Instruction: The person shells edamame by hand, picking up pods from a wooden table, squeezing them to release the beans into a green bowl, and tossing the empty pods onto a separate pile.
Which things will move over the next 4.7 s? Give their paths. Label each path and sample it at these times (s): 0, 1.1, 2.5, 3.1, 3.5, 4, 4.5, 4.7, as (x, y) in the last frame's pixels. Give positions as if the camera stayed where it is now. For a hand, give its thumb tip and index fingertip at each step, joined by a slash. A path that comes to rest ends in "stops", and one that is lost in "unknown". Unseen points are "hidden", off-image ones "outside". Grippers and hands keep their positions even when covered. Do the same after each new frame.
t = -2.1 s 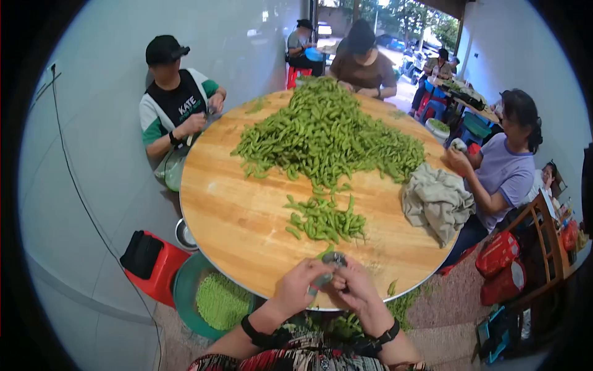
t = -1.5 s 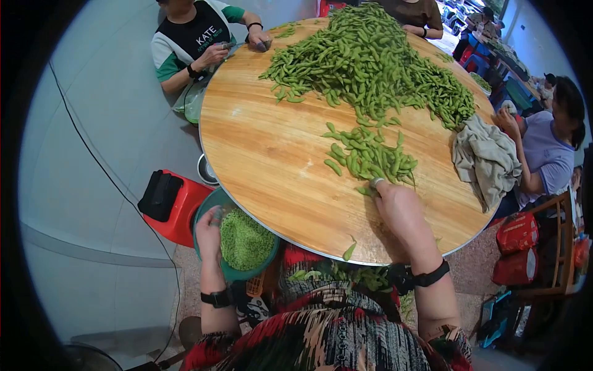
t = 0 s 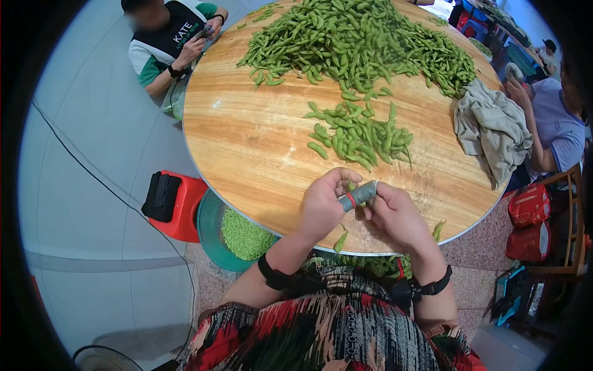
green edamame pod: (353, 188) (345, 211) hidden hidden hidden hidden hidden hidden
green edamame pod: hidden hidden (354, 210) (357, 217) (346, 193) (356, 193) (351, 202) hidden
left hand: (363, 189)/(360, 182) (328, 201)/(339, 179) (349, 200)/(357, 199) (342, 199)/(355, 201) (351, 197)/(355, 187) (349, 188)/(356, 178) (322, 191)/(328, 172) (313, 192)/(320, 180)
right hand: (371, 195)/(365, 204) (348, 192)/(349, 189) (368, 210)/(363, 230) (368, 215)/(358, 219) (366, 199)/(365, 201) (358, 200)/(363, 194) (361, 209)/(362, 209) (359, 198)/(374, 198)

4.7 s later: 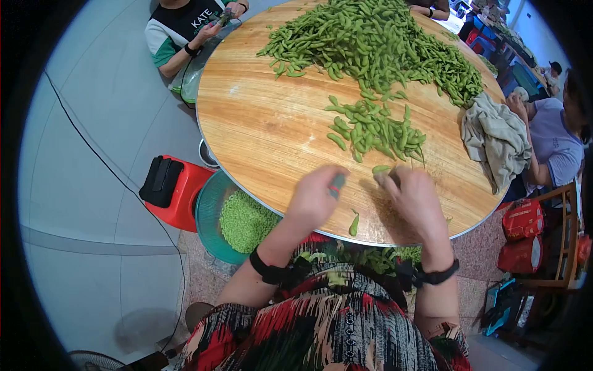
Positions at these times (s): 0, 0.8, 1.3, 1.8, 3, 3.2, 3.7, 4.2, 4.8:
green edamame pod: (381, 170) (376, 180) (377, 190) (353, 173) hidden hidden hidden hidden hidden
green edamame pod: hidden (358, 155) (358, 155) (358, 155) (363, 148) (365, 170) (375, 188) (370, 190) (375, 193)
left hand: (332, 180)/(340, 168) (369, 190)/(373, 183) (376, 195)/(378, 193) (346, 182)/(350, 173) (365, 201)/(376, 195) (359, 188)/(364, 170) (370, 196)/(373, 185) (373, 194)/(376, 186) (363, 196)/(370, 191)
right hand: (378, 187)/(391, 190) (383, 191)/(379, 202) (385, 201)/(381, 215) (368, 185)/(366, 187) (361, 167)/(372, 161) (374, 179)/(381, 181) (379, 194)/(375, 211) (379, 197)/(374, 204) (381, 192)/(372, 196)

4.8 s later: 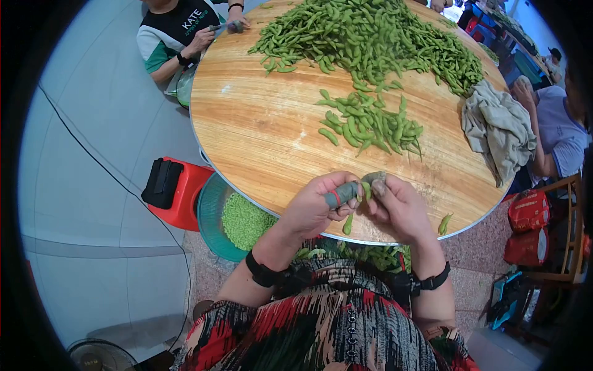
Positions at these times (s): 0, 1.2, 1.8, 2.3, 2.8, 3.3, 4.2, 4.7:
green edamame pod: (366, 190) (368, 205) (362, 190) (360, 178) hidden hidden hidden hidden
green edamame pod: hidden hidden hidden hidden hidden (389, 165) (351, 198) (359, 185)
left hand: (353, 194)/(360, 188) (361, 186)/(368, 196) (367, 200)/(373, 187) (360, 208)/(370, 186) (321, 171)/(327, 158) (359, 172)/(362, 154) (346, 187)/(348, 182) (358, 196)/(359, 187)
right hand: (373, 189)/(364, 193) (378, 205)/(369, 213) (375, 207)/(366, 205) (367, 186)/(367, 172) (371, 158)/(372, 145) (382, 183)/(388, 177) (362, 194)/(354, 201) (371, 192)/(364, 197)

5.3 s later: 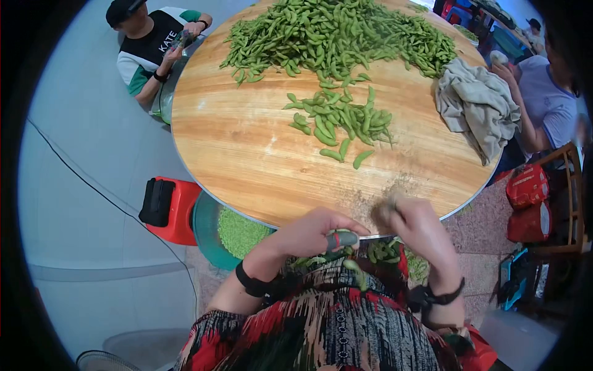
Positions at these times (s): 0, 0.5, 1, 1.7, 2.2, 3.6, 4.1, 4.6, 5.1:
green edamame pod: (362, 159) (360, 179) (362, 189) (363, 200) (363, 208) hidden hidden hidden hidden
green edamame pod: (345, 148) (345, 148) (345, 148) (345, 148) (345, 148) (356, 190) (354, 179) hidden hidden
green edamame pod: (331, 154) (331, 154) (331, 154) (331, 154) (331, 154) (331, 154) (331, 154) (331, 154) (349, 172)
left hand: (355, 243)/(363, 243) (345, 181)/(352, 171) (351, 177)/(352, 183) (353, 187)/(354, 159) (335, 203)/(342, 182) (342, 184)/(345, 185) (351, 192)/(354, 188) (299, 175)/(310, 165) (334, 210)/(345, 185)
right hand: (387, 212)/(393, 212) (362, 181)/(364, 181) (367, 187)/(362, 198) (374, 169)/(372, 161) (356, 187)/(347, 176) (359, 194)/(352, 207) (356, 192)/(351, 199) (333, 149)/(341, 145) (355, 180)/(359, 176)

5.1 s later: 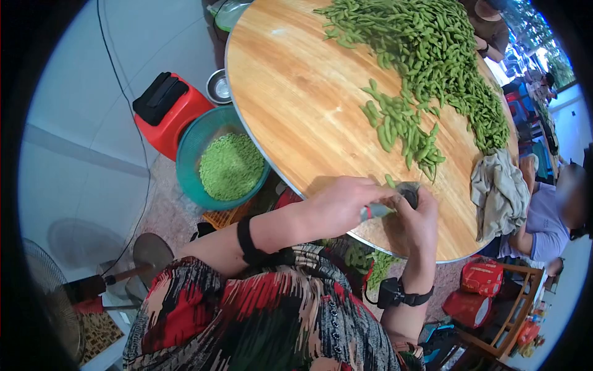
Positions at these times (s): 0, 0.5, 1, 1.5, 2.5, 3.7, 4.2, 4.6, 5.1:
green edamame pod: (390, 183) (397, 203) (394, 205) (393, 201) hidden hidden hidden hidden hidden
green edamame pod: hidden hidden hidden hidden hidden (393, 191) (401, 187) (401, 169) (394, 163)
left hand: (372, 210)/(396, 195) (399, 194)/(397, 189) (397, 192)/(398, 190) (402, 179)/(406, 192) (366, 162)/(378, 151) (399, 178)/(398, 185) (405, 193)/(399, 190) (405, 181)/(400, 180) (393, 174)/(393, 167)
right hand: (397, 194)/(400, 192) (413, 205)/(395, 205) (412, 203)/(401, 210) (404, 201)/(390, 197) (396, 139)/(400, 143) (408, 195)/(393, 206) (398, 203)/(387, 199) (406, 190)/(398, 190) (405, 177)/(401, 180)

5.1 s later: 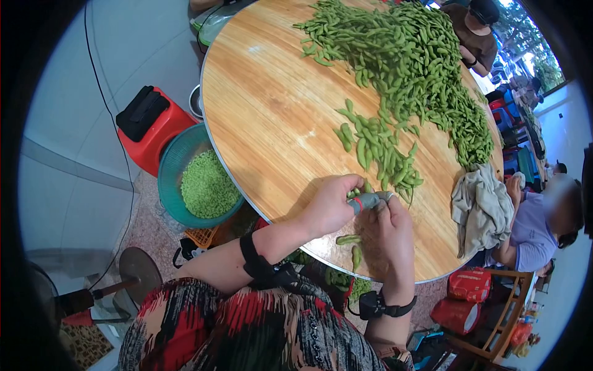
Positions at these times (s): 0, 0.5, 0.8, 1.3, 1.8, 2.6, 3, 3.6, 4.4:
green edamame pod: (368, 189) (367, 181) (375, 200) (382, 222) hidden hidden hidden hidden hidden
green edamame pod: hidden hidden hidden hidden hidden (368, 222) (366, 227) (363, 207) hidden
left hand: (366, 201)/(367, 193) (360, 190)/(365, 173) (370, 205)/(379, 179) (374, 224)/(386, 214) (361, 186)/(363, 185) (370, 210)/(376, 206) (375, 207)/(375, 209) (377, 221)/(370, 213) (369, 202)/(380, 195)
right hand: (379, 203)/(375, 206) (364, 207)/(371, 213) (386, 195)/(384, 187) (393, 207)/(395, 199) (369, 226)/(370, 222) (391, 221)/(378, 222) (377, 228)/(366, 232) (378, 226)/(371, 227) (363, 217)/(371, 218)

